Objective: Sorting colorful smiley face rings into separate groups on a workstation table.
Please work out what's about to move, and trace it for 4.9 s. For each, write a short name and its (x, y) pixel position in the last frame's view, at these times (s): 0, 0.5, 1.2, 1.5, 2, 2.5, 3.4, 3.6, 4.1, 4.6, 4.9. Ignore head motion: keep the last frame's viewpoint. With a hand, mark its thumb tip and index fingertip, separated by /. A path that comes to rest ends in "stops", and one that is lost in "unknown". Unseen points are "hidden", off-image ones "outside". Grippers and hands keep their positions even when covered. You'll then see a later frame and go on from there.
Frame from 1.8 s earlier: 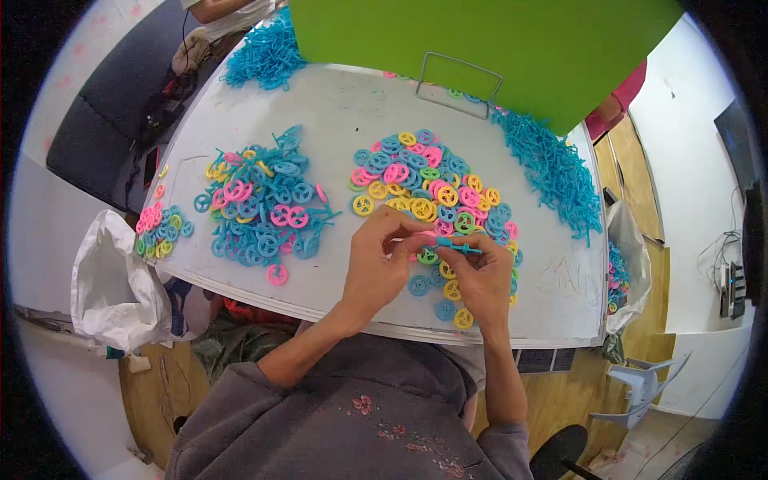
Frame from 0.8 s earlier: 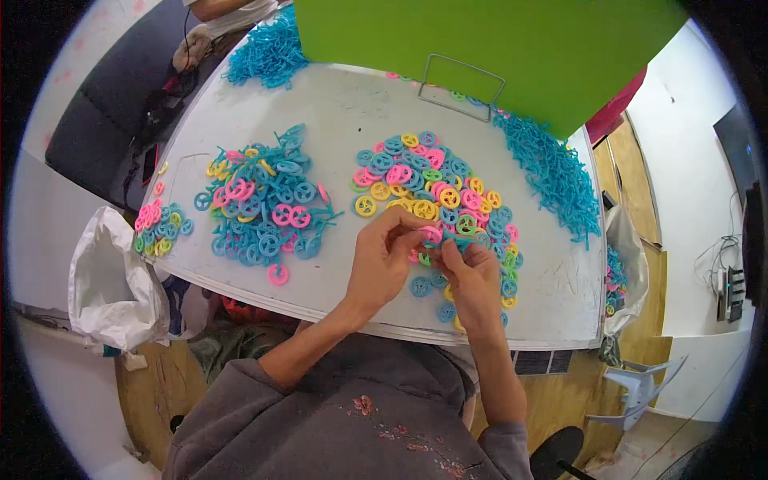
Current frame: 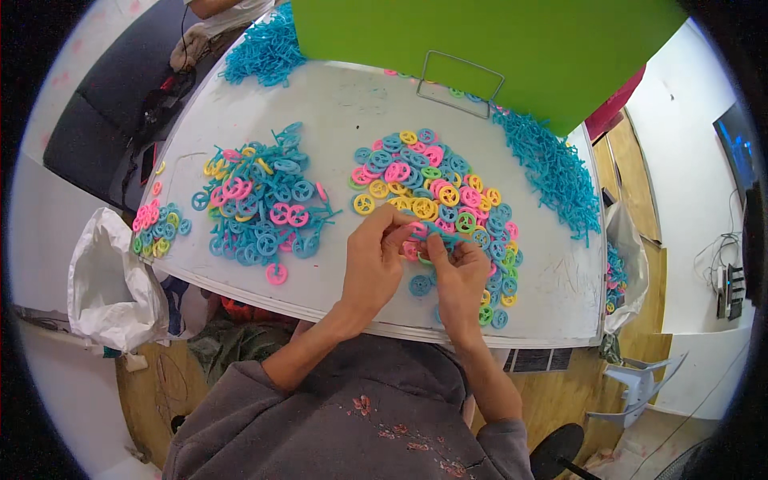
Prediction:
teal toy bicycle frame: (444, 236) (460, 236) (482, 235) (467, 235) (453, 239) (445, 233) (425, 244) (427, 241) (319, 192) hidden hidden
pink plastic wheel: (418, 229) hidden hidden hidden hidden hidden (415, 267) (420, 253) (344, 214) (271, 176) (271, 176)
pink plastic wheel: hidden hidden (419, 191) (435, 227) (423, 235) (418, 228) (414, 230) (417, 232) (302, 172) (261, 167) (240, 166)
left hand: (406, 228)/(411, 225) (429, 258)/(435, 249) (421, 194)/(424, 184) (436, 228)/(435, 221) (421, 232)/(419, 229) (415, 230)/(417, 218) (407, 229)/(412, 216) (409, 230)/(417, 218) (295, 172)/(303, 163) (241, 155)/(239, 140) (339, 187)/(340, 165)
right hand: (433, 236)/(429, 239) (444, 235)/(454, 206) (462, 229)/(460, 223) (456, 236)/(460, 232) (442, 240)/(447, 243) (440, 235)/(446, 220) (432, 239)/(439, 235) (436, 241)/(442, 234) (449, 251)/(452, 230) (542, 185)/(546, 178) (565, 177)/(564, 173)

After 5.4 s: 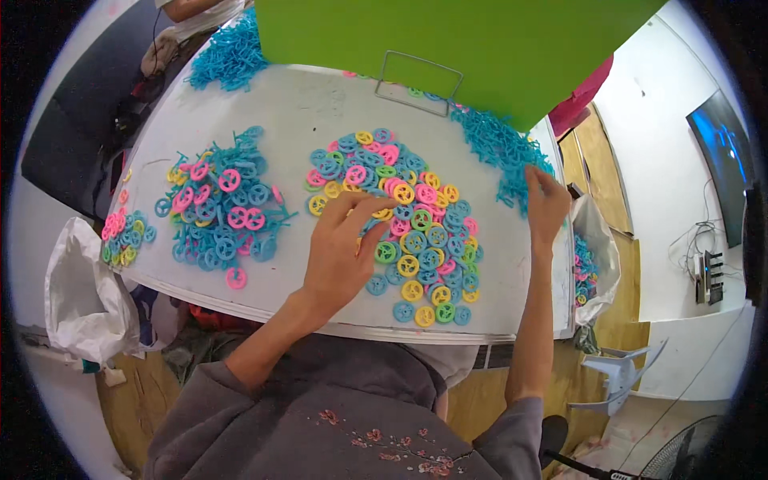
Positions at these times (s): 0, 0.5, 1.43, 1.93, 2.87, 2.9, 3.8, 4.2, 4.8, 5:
teal toy bicycle frame: hidden hidden hidden (427, 220) (418, 230) (419, 230) (411, 233) (412, 224) (407, 217) (407, 216)
left hand: (382, 228)/(391, 207) (457, 216)/(464, 172) (406, 213)/(410, 200) (359, 175)/(358, 167) (379, 219)/(379, 213) (380, 222)/(379, 217) (376, 222)/(376, 218) (378, 220)/(371, 213) (373, 208)/(378, 204) (371, 207)/(375, 202)
right hand: (531, 169)/(537, 168) (526, 181)/(521, 179) (493, 203)/(504, 180) (418, 234)/(421, 216) (397, 232)/(405, 223) (396, 232)/(405, 222) (394, 236)/(401, 229) (400, 225)/(401, 218) (397, 224)/(407, 226) (402, 219)/(410, 231)

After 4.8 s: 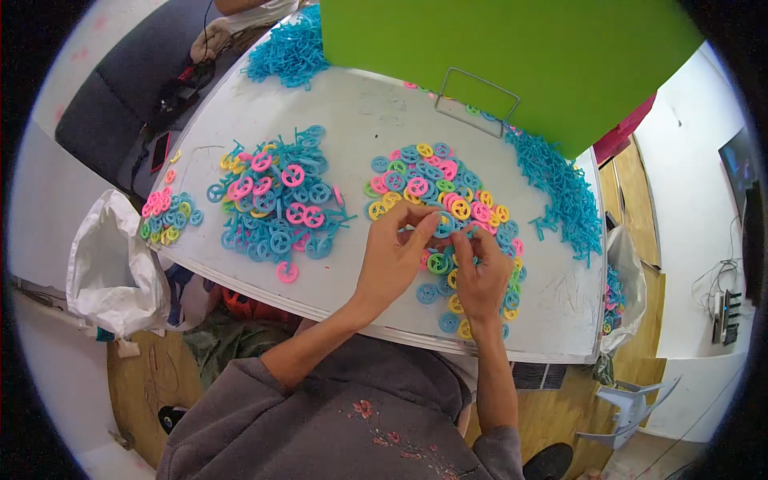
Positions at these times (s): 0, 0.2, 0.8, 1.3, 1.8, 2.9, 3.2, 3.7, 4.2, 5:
teal toy bicycle frame: (463, 230) (464, 230) (458, 238) (462, 247) (478, 252) (455, 246) (464, 242) (463, 244) (463, 243) (257, 136)
blue plastic wheel: (443, 224) (442, 224) (442, 235) (440, 243) (458, 255) hidden hidden hidden hidden hidden
left hand: (434, 218)/(438, 215) (433, 218)/(435, 213) (434, 233)/(434, 230) (433, 246)/(441, 224) (408, 196)/(406, 174) (417, 230)/(418, 226) (420, 231)/(434, 222) (414, 235)/(431, 224) (418, 227)/(429, 222) (236, 145)/(233, 134)
right hand: (452, 236)/(461, 239) (458, 232)/(463, 244) (457, 245)/(460, 236) (468, 252)/(476, 232) (467, 259)/(476, 237) (458, 256)/(460, 244) (453, 247)/(459, 243) (452, 248)/(451, 244) (450, 247)/(452, 246) (544, 227)/(550, 220)

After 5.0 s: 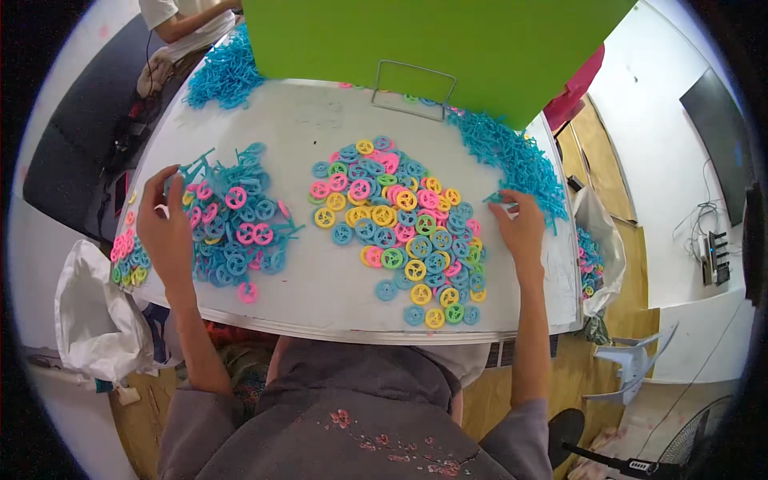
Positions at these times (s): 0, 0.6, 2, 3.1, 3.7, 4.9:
teal toy bicycle frame: (499, 199) (447, 234) (408, 257) (403, 245) (400, 246) (436, 237)
pink plastic wheel: (319, 190) (319, 190) (370, 245) (374, 244) (371, 246) hidden
left hand: (178, 179)/(174, 169) (371, 253)/(376, 221) (370, 241)/(370, 237) (362, 239)/(376, 227) (360, 242)/(373, 229) (366, 193)/(359, 183)
right hand: (500, 201)/(506, 194) (461, 237)/(450, 232) (408, 265)/(398, 251) (390, 251)/(390, 245) (388, 245)/(393, 244) (412, 239)/(414, 211)

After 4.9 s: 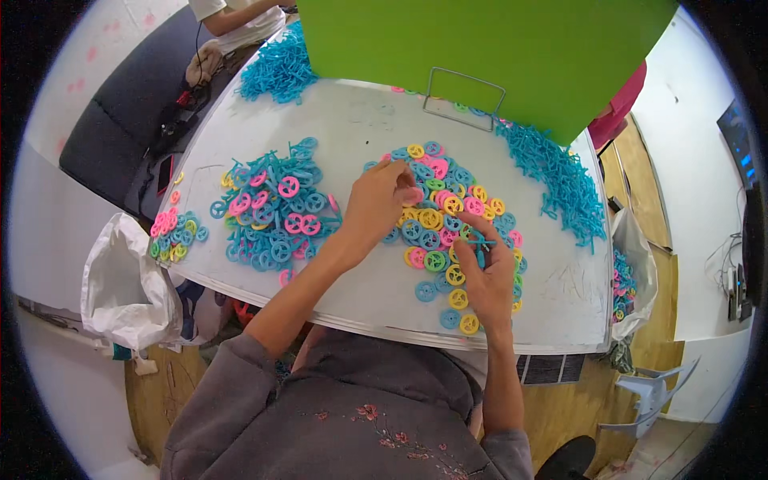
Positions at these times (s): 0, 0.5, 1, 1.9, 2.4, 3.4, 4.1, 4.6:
teal toy bicycle frame: (479, 244) (476, 257) (467, 254) (439, 254) (439, 255) (446, 276) (428, 265) (279, 169)
pink plastic wheel: hidden hidden hidden (428, 281) (428, 282) (460, 289) (426, 278) (288, 143)
pink plastic wheel: (412, 194) (436, 241) (434, 243) (431, 237) (428, 241) (428, 251) (406, 248) (253, 180)
left hand: (414, 195)/(408, 185) (436, 236)/(437, 236) (435, 237)/(431, 237) (425, 237)/(429, 226) (423, 242)/(421, 235) (418, 257)/(424, 238) (404, 255)/(406, 235) (263, 180)/(260, 166)
right hand: (455, 244)/(460, 216) (453, 253)/(457, 242) (450, 255)/(457, 253) (448, 250)/(456, 241) (445, 253)/(452, 248) (440, 254)/(428, 269) (434, 255)/(419, 262) (550, 217)/(557, 206)

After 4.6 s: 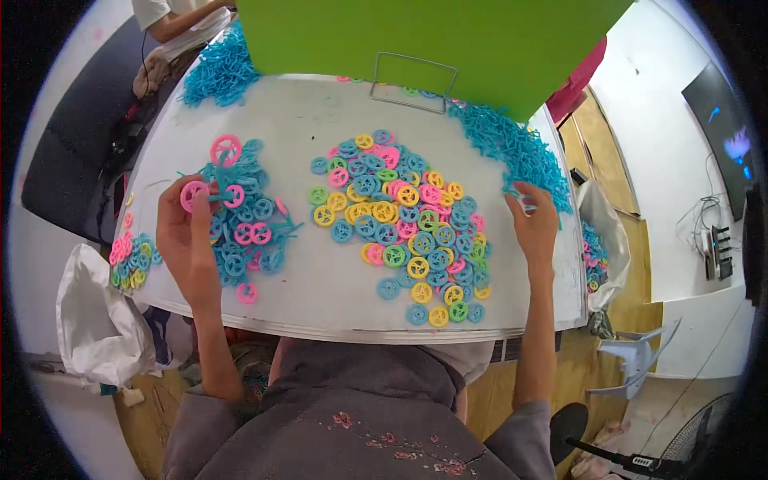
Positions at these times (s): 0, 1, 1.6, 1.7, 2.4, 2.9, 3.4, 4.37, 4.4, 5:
teal toy bicycle frame: (518, 196) (422, 226) (413, 255) (430, 243) (417, 253) (412, 251) (406, 243) (382, 245) (382, 245) (378, 239)
yellow plastic wheel: (323, 215) (323, 215) (323, 215) (323, 215) (371, 239) (378, 243) (370, 244) (353, 244) stops
left hand: (204, 194)/(200, 179) (307, 253)/(313, 225) (380, 255)/(379, 242) (363, 237)/(361, 218) (377, 236)/(370, 229) (379, 244)/(378, 236) (362, 241)/(385, 224) (337, 244)/(359, 224) stops
right hand: (513, 196)/(520, 184) (444, 216)/(429, 217) (406, 269)/(407, 248) (416, 258)/(421, 244) (411, 257)/(411, 248) (402, 259)/(409, 257) (394, 246)/(398, 244) (374, 248)/(382, 255) (375, 248)/(382, 255) (376, 242)/(372, 248)

